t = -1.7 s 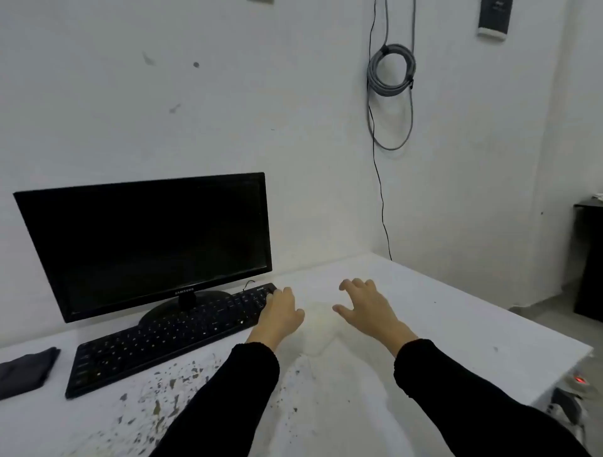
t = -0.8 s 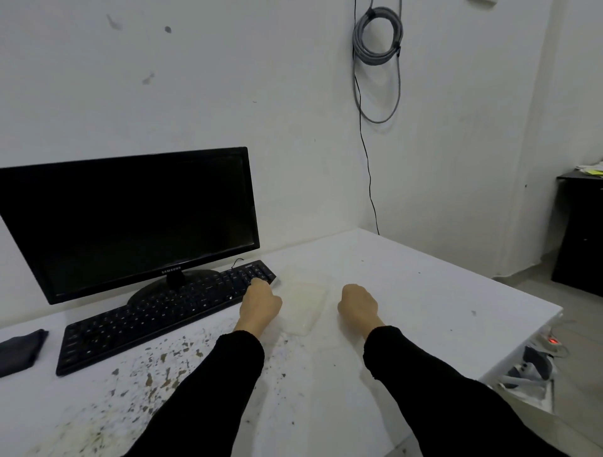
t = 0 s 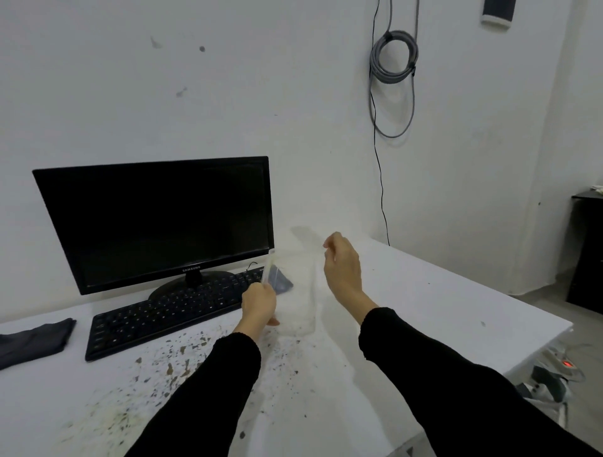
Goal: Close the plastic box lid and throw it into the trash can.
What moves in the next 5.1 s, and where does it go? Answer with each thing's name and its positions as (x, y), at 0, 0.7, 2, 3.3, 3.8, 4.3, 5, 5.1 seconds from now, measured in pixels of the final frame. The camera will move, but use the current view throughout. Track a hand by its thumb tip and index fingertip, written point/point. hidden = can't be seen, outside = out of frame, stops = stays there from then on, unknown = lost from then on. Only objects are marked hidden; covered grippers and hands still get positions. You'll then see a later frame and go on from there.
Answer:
clear plastic box: (289, 293) (274, 274) (239, 295) (245, 313) (246, 316) (260, 327) (246, 305) (247, 311)
clear plastic lid: (316, 265) (296, 270) (250, 301) (249, 309) (250, 312) (263, 324) (248, 301) (249, 309)
left hand: (263, 284)/(262, 293) (268, 265)/(282, 277) (217, 302)/(241, 297) (210, 305)/(215, 285) (207, 309)/(211, 285) (233, 300)/(244, 320) (194, 287)/(219, 309) (199, 282)/(217, 309)
right hand: (335, 254)/(328, 251) (323, 278)/(310, 275) (241, 310)/(270, 271) (272, 294)/(280, 286) (270, 310)/(274, 280) (284, 265)/(274, 276) (297, 264)/(290, 275) (285, 258)/(280, 273)

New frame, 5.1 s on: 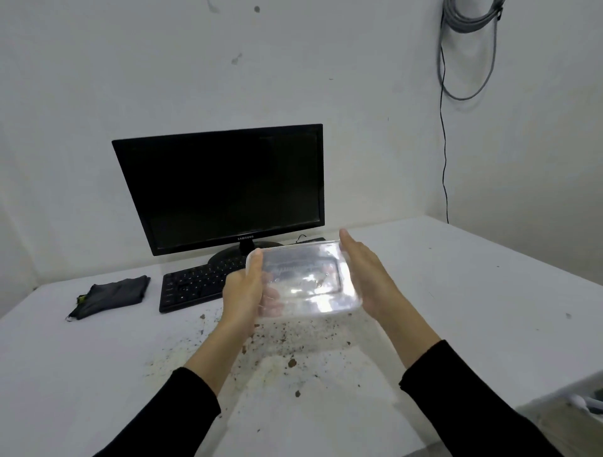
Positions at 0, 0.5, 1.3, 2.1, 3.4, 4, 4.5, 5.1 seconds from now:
clear plastic box: (303, 280) (307, 272) (325, 310) outside outside outside outside outside
clear plastic lid: (303, 278) (307, 270) (324, 308) outside outside outside outside outside
left hand: (258, 249)/(274, 276) (268, 257)/(277, 272) (307, 274)/(310, 302) outside outside outside outside outside
right hand: (343, 229)/(336, 245) (354, 237)/(342, 266) (343, 273)/(335, 288) (113, 429)/outside outside outside outside outside

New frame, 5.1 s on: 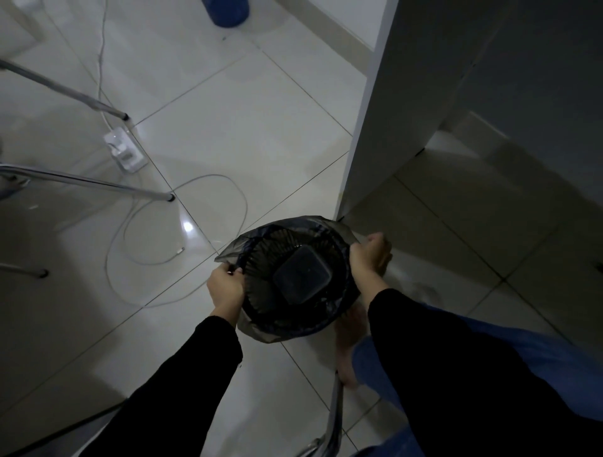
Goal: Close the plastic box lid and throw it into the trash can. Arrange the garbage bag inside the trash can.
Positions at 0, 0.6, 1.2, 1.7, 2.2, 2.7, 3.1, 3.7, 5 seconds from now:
black garbage bag: (294, 279) (293, 278) (292, 287) (300, 292) (299, 301) (298, 299) (301, 301) (302, 300) (303, 292)
left hand: (237, 270)/(238, 270) (238, 272)/(239, 273) (275, 278)/(275, 270) (286, 255)/(292, 260) (291, 266)/(298, 258) (286, 258)/(295, 259) (284, 262)/(296, 266) (288, 280)/(291, 277) (265, 284)/(273, 285)
right hand: (361, 247)/(368, 238) (359, 254)/(357, 250) (297, 273)/(293, 274) (300, 261)/(292, 258) (297, 263)/(278, 257) (295, 265)/(290, 261) (291, 260)/(291, 258) (298, 285)/(286, 281) (333, 260)/(333, 258)

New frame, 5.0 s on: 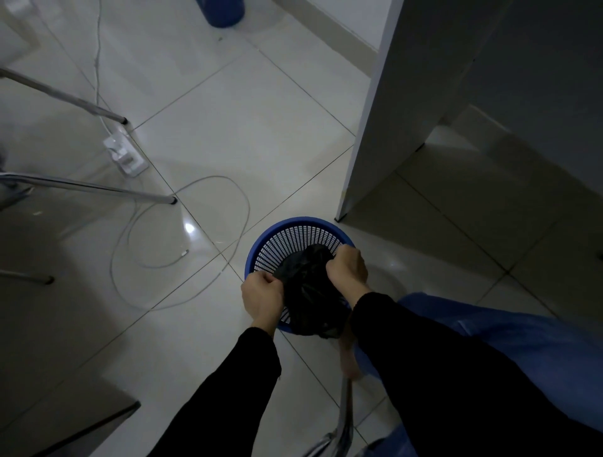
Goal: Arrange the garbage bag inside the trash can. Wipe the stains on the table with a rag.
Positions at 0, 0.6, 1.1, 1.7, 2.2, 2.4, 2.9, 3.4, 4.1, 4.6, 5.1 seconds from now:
black garbage bag: (310, 291) (306, 292) (319, 327) (319, 327) (319, 327) hidden hidden hidden hidden hidden hidden
left hand: (272, 284)/(280, 286) (274, 296)/(280, 294) (284, 258)/(291, 256) (394, 224)/(420, 159) unknown
right hand: (339, 258)/(338, 257) (332, 260)/(327, 264) (317, 249)/(315, 236) (440, 325)/(429, 219) unknown

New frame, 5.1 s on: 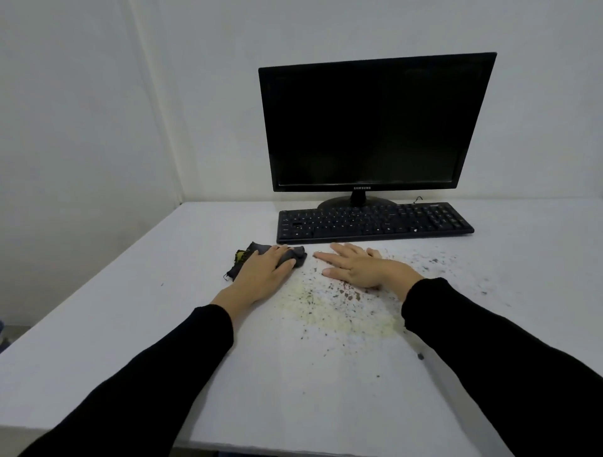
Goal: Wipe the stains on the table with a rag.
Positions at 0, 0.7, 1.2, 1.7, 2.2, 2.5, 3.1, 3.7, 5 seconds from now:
dark gray rag: (267, 260) (263, 286) (275, 260) (275, 307) (285, 259) (290, 265) (288, 320) (306, 266) (340, 288)
left hand: (293, 259)/(292, 251) (289, 292)/(290, 271) (303, 262)/(300, 252) (306, 324)/(313, 293) (313, 261)/(309, 245) (320, 270)/(315, 250) (319, 343)/(332, 310) (337, 272)/(333, 251) (373, 300)/(376, 280)
right hand: (323, 272)/(315, 253) (322, 272)/(316, 253) (322, 273)/(317, 252) (321, 272)/(316, 253) (327, 267)/(326, 247) (337, 264)/(328, 247) (337, 264)/(327, 248) (360, 268)/(352, 253) (367, 269)/(356, 255)

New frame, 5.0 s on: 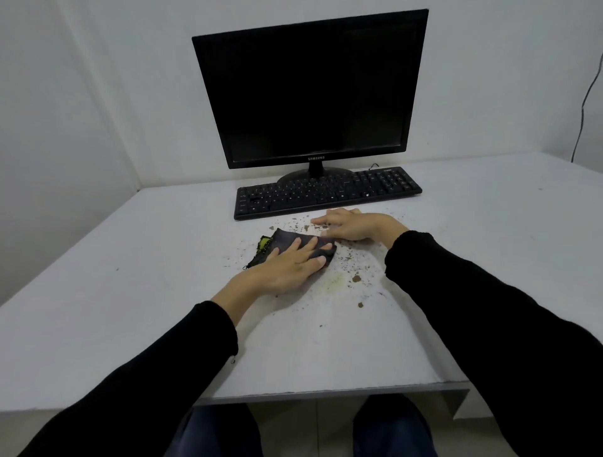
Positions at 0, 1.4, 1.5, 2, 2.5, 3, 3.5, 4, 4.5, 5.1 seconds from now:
dark gray rag: (292, 253) (333, 251) (340, 269) (357, 259) (366, 218) (397, 278) (391, 238) (398, 214) (436, 263) (383, 233)
left hand: (321, 260)/(326, 242) (369, 261)/(378, 243) (376, 288)/(390, 266) (396, 278)/(408, 249) (401, 221)/(399, 205) (438, 312)/(454, 283) (430, 249)/(432, 223) (436, 218)/(436, 205) (452, 253)/(453, 272) (396, 193)/(406, 195)
right hand: (321, 233)/(312, 222) (370, 241)/(365, 223) (372, 241)/(366, 225) (401, 242)/(389, 225) (407, 233)/(405, 217) (421, 233)/(414, 219) (439, 228)/(426, 216) (446, 223)/(439, 196) (456, 242)/(432, 224) (383, 228)/(371, 206)

